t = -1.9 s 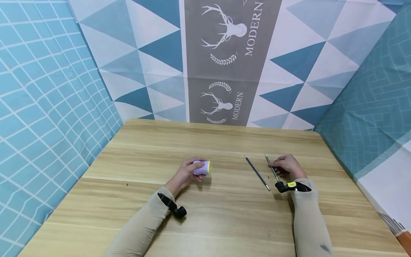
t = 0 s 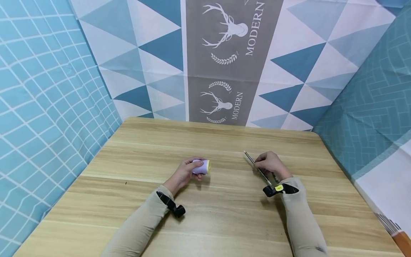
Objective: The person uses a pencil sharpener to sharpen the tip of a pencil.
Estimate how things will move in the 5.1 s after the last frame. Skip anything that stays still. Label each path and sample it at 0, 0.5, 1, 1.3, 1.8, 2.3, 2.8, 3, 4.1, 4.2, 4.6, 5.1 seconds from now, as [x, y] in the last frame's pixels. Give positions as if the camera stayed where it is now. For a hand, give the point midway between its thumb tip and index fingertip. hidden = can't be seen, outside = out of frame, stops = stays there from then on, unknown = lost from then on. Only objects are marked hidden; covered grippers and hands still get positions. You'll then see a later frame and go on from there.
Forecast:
dark striped pencil: [258, 168] [254, 162] [240, 168] [234, 170] [230, 169] [228, 168] [226, 168] [226, 169] [225, 165] [225, 166] [225, 165] [225, 169]
right hand: [251, 166] [246, 161] [235, 169] [230, 171] [226, 172] [224, 170] [218, 171] [218, 171] [216, 169] [217, 170] [218, 168] [217, 171]

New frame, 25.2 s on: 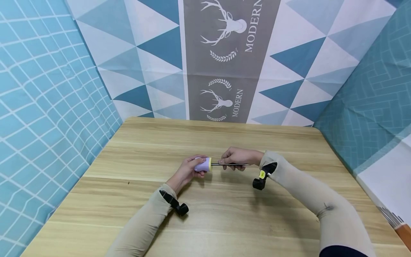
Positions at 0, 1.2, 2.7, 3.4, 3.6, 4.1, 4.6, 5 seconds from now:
dark striped pencil: [228, 164] [229, 166] [228, 164] [230, 168] [232, 169] [235, 168] [239, 168] [238, 168]
right hand: [219, 168] [221, 169] [219, 168] [221, 170] [223, 172] [228, 171] [233, 170] [232, 170]

